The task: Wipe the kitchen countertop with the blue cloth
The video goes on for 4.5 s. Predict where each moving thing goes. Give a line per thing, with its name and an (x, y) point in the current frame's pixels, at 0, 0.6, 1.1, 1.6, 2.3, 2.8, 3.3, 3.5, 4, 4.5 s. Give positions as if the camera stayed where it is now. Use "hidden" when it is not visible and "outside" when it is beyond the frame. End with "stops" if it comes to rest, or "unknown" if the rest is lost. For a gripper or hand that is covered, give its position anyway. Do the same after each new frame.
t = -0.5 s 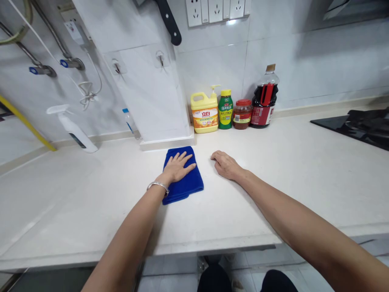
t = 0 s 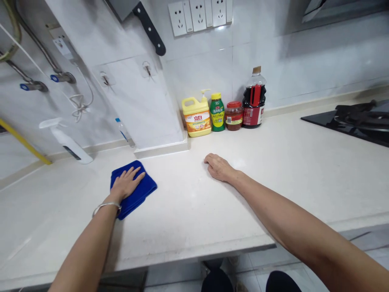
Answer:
blue cloth: (156, 201) (119, 238) (174, 230) (185, 193) (140, 182) (122, 203) (94, 235) (105, 241) (159, 230) (180, 202)

